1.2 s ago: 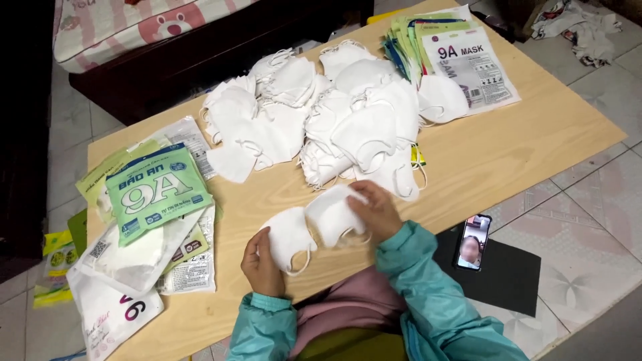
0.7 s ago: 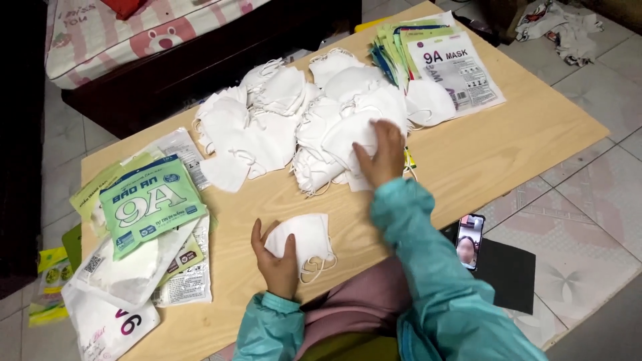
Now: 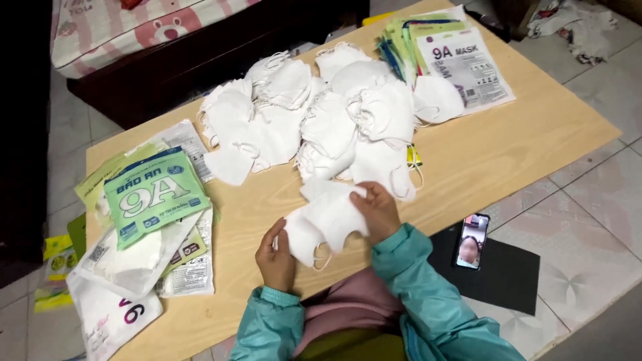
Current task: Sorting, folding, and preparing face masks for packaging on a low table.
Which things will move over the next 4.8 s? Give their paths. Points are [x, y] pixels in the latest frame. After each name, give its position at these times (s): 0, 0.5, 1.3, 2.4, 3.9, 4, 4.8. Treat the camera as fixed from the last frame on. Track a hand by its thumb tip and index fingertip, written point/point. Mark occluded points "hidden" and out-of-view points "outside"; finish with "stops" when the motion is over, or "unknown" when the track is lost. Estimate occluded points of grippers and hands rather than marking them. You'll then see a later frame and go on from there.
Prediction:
white folded face mask: [334, 211] [305, 221] [304, 223] hidden hidden hidden hidden
white folded face mask: [387, 108] [387, 108] [387, 108] [385, 111] [338, 189] [308, 222] hidden
left hand: [283, 233]/[284, 222] [272, 233]/[276, 223] [281, 229]/[276, 219] [283, 231]/[285, 222] [271, 226]/[282, 221] [275, 226]/[283, 223] [286, 228]/[288, 221]
right hand: [354, 194]/[359, 184] [343, 202]/[336, 201] [314, 209]/[317, 199] [399, 129]/[408, 128] [355, 187]/[358, 180] [323, 217]/[322, 208] [334, 143]/[354, 126]

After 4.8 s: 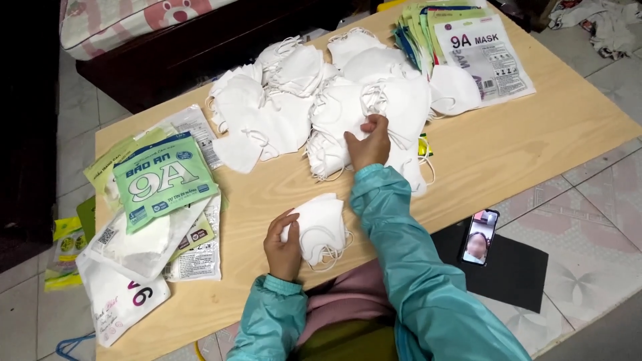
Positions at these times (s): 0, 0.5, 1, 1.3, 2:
white folded face mask: [338, 110] [339, 112] [336, 171] [322, 219] [318, 222]
left hand: [295, 222]/[298, 214] [296, 222]/[298, 215] [291, 219]/[294, 213] [289, 217]/[296, 214] [283, 216]/[294, 217]
right hand: [348, 135]/[369, 118] [349, 133]/[363, 120] [362, 160]/[358, 150] [335, 202]/[332, 195] [342, 207]/[340, 202]

